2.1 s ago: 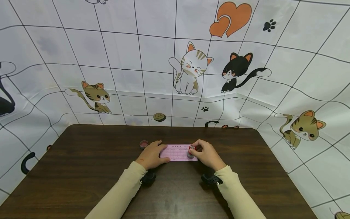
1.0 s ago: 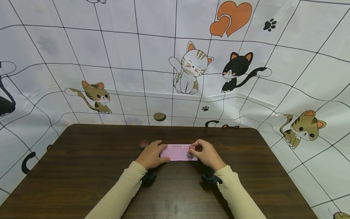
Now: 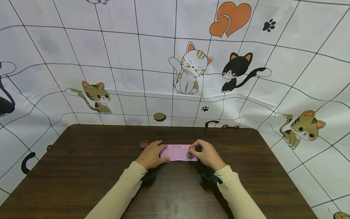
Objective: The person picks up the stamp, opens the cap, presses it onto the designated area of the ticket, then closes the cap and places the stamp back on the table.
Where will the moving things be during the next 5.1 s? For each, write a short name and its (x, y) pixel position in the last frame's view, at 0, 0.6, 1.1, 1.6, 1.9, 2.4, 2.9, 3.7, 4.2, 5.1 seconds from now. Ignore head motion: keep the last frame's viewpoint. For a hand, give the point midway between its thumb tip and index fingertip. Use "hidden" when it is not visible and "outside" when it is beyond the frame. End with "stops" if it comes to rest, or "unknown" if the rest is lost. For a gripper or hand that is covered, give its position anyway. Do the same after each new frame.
red and silver stamp: (191, 151) (191, 152) (199, 138) (201, 136) (200, 136) (199, 138) (198, 140) (197, 140) (196, 139) (194, 139)
round gray stamp cap: (144, 144) (144, 144) (144, 144) (144, 144) (144, 144) (144, 144) (144, 144) (147, 142) (149, 140) (155, 139)
right hand: (188, 150) (189, 148) (199, 136) (203, 135) (202, 136) (201, 138) (200, 139) (198, 139) stops

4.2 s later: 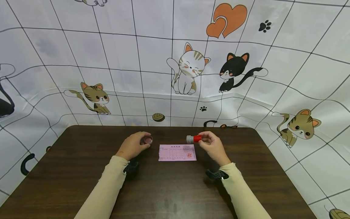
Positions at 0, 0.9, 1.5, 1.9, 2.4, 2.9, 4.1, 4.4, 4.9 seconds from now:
red and silver stamp: (195, 139) (192, 139) (187, 140) (186, 139) (182, 137) (180, 139) stops
round gray stamp cap: (148, 140) (154, 139) (158, 139) (164, 139) (168, 138) (169, 139) (171, 141) stops
left hand: (149, 140) (155, 139) (159, 140) (164, 139) (168, 139) (168, 140) (171, 142) stops
right hand: (197, 138) (194, 138) (190, 140) (188, 140) (185, 138) (182, 141) (182, 142) stops

